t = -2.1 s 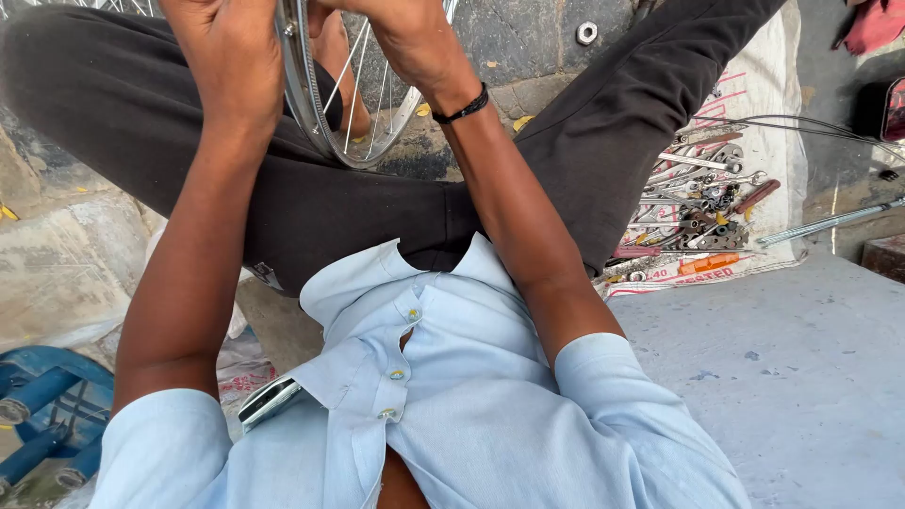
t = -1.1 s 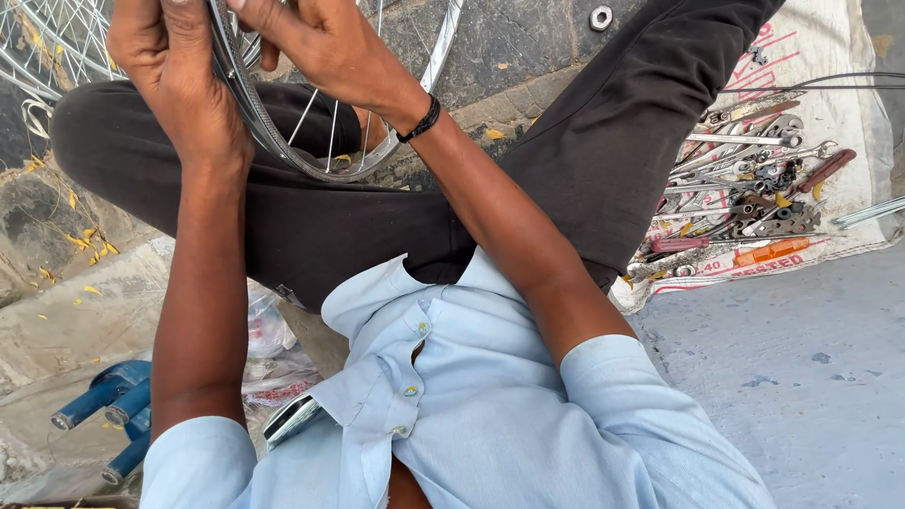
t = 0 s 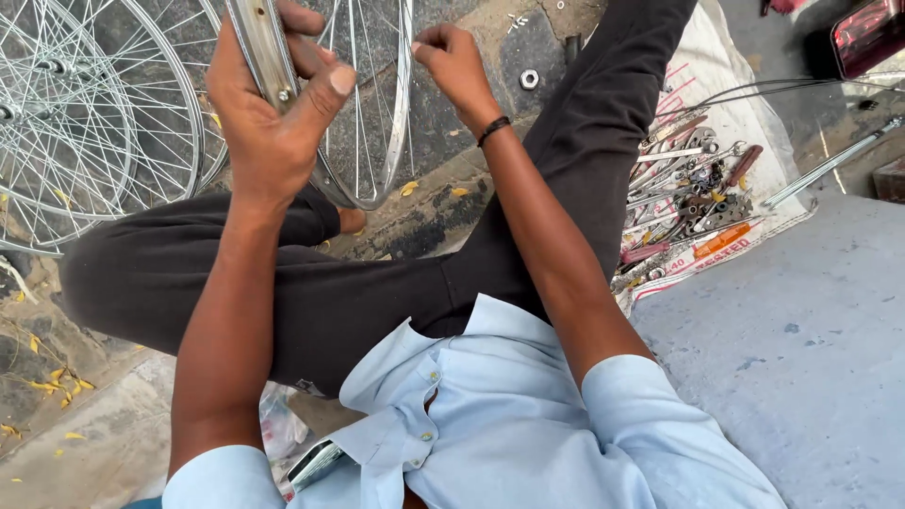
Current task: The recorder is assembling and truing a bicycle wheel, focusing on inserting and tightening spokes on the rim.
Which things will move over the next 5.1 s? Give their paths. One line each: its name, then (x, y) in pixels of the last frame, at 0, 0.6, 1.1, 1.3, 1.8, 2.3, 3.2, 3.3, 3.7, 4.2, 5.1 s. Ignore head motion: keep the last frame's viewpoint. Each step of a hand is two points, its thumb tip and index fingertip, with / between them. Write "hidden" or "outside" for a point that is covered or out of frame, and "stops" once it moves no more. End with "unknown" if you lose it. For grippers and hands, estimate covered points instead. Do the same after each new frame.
silver spoked bicycle wheel: (339, 85) (318, 56) (329, 76) (317, 80) (342, 89) (295, 58) outside outside (232, 57) (233, 83) (341, 169)
left hand: (348, 71)/(315, 38) (341, 76)/(300, 36) (350, 97)/(296, 6) (358, 82)/(302, 33) (356, 85)/(323, 21) (354, 86)/(275, 28) (322, 77)/(279, 35) (325, 83)/(263, 25) (360, 93)/(290, 45) (364, 105)/(292, 62) (283, 111)/(305, 128)
right hand: (425, 47)/(431, 31) outside (368, 46)/(356, 9) (381, 27)/(393, 16) (389, 19)/(388, 18) outside outside outside (267, 53)/outside (273, 76)/(229, 24) (345, 102)/(349, 122)

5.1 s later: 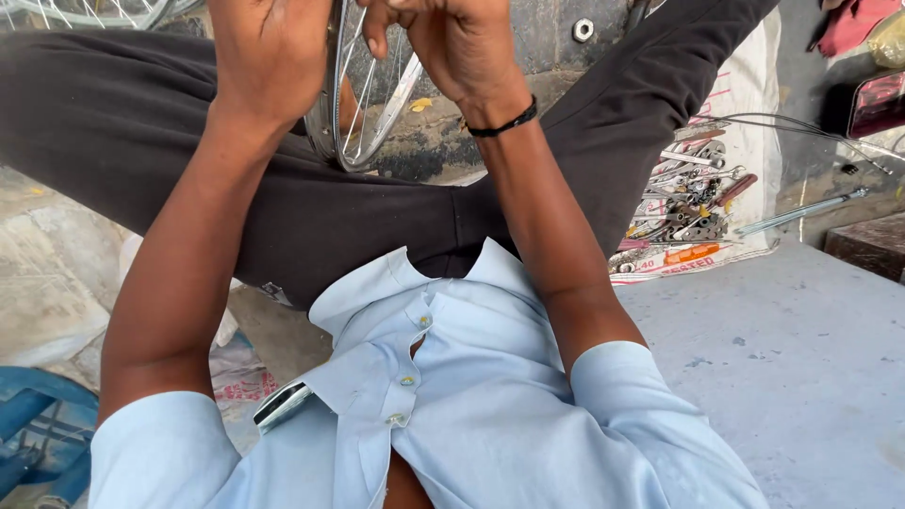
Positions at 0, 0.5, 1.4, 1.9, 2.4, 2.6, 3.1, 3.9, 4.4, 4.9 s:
silver spoked bicycle wheel: (365, 78) (370, 55) (407, 16) (405, 15) outside outside outside outside outside (427, 103)
left hand: outside/(332, 12) outside outside outside outside (448, 14)/outside (449, 18)/outside (414, 52)/outside (341, 16)/outside (360, 17)/outside
right hand: outside/(389, 22) outside outside outside unknown

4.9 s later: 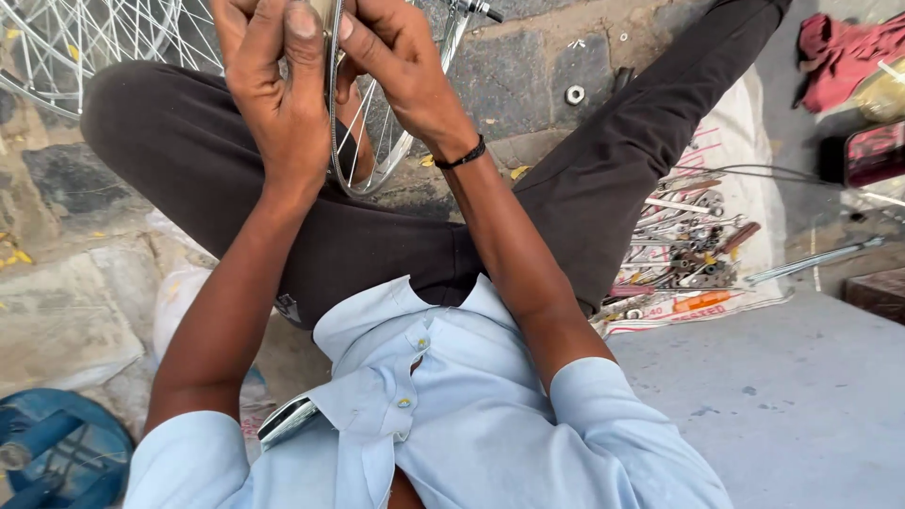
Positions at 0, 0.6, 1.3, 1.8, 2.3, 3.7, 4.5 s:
silver spoked bicycle wheel: (375, 92) (382, 88) (380, 90) (375, 88) (406, 35) outside outside
left hand: (309, 16)/outside (295, 20)/outside (273, 5)/outside outside (435, 38)/outside (462, 50)/outside (461, 41)/outside
right hand: (347, 25)/(310, 18) (336, 17)/outside (313, 15)/outside (343, 28)/(328, 7) outside outside/(590, 14) outside

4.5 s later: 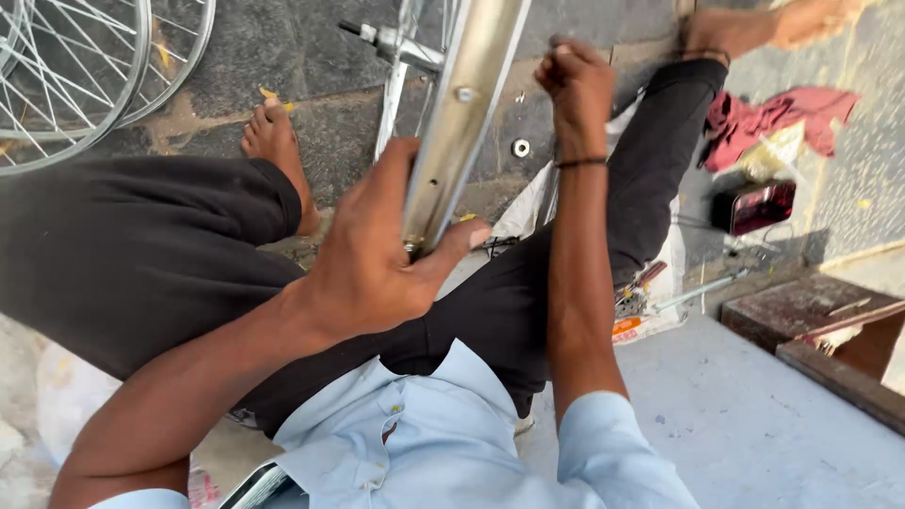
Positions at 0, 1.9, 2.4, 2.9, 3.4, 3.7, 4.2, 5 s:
silver spoked bicycle wheel: (452, 85) hidden hidden (375, 206) (379, 133) (386, 144) (381, 167) (265, 235)

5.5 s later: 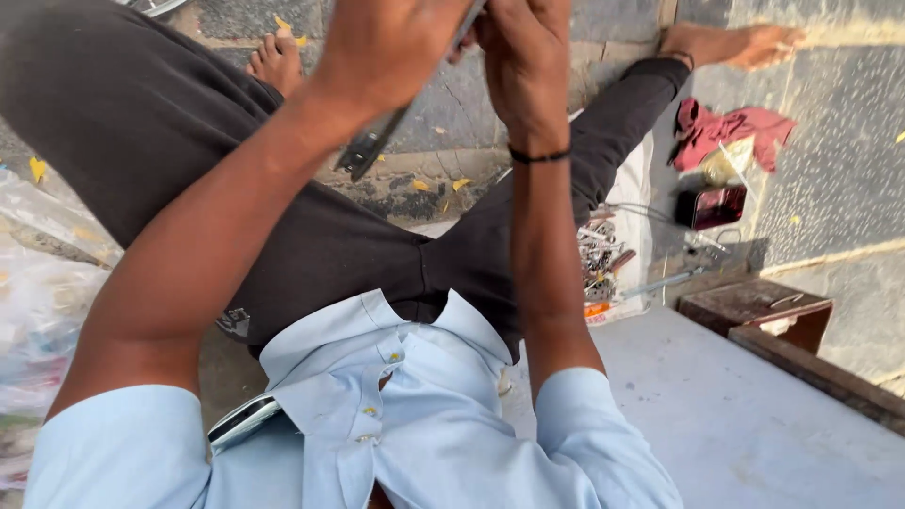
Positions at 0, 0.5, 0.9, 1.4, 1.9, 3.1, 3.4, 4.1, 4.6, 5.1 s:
silver spoked bicycle wheel: (424, 64) (431, 90) (435, 92) (459, 99) (439, 82) (462, 81) (467, 88) (507, 110) (477, 85) (542, 68)
left hand: outside/(461, 14) outside/(403, 8) outside (432, 4)/outside outside outside (369, 19)/outside (486, 188)/(475, 108) (514, 145)/(501, 89) (557, 109)/(533, 46)
right hand: outside/(484, 16) outside/(414, 19) (430, 1)/(395, 11) (453, 22)/(410, 9) outside outside (439, 19)/outside (463, 118)/(457, 114) (461, 127)/(466, 102) unknown

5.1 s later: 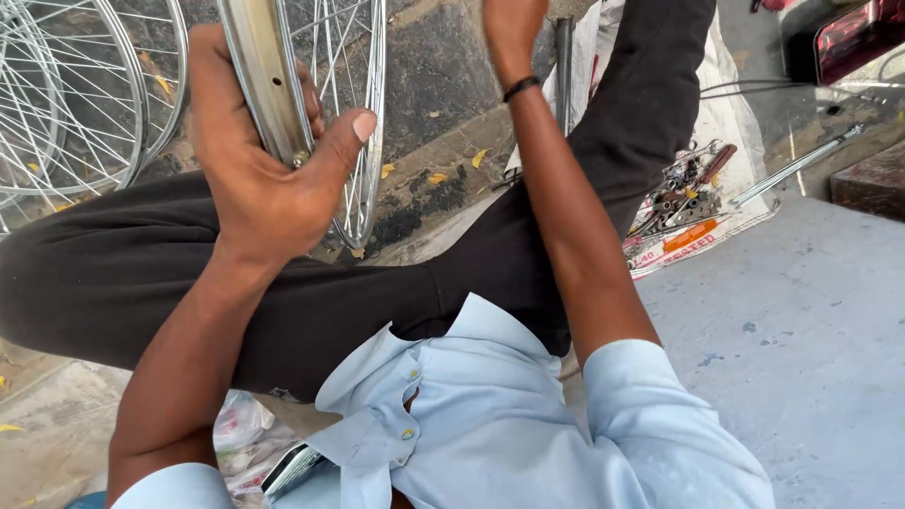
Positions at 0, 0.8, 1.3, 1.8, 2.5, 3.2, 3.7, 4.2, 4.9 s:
silver spoked bicycle wheel: (311, 92) (248, 22) (163, 126) (169, 103) (238, 123) (263, 131) (270, 132) (286, 155) (312, 143)
left hand: (365, 123)/(282, 75) (339, 121)/(256, 53) (318, 147)/(235, 110) (263, 122)/(219, 97) (165, 94)/(172, 27) (182, 101)/(205, 36) (205, 102)/(231, 57) (225, 87)/outside (242, 73)/outside

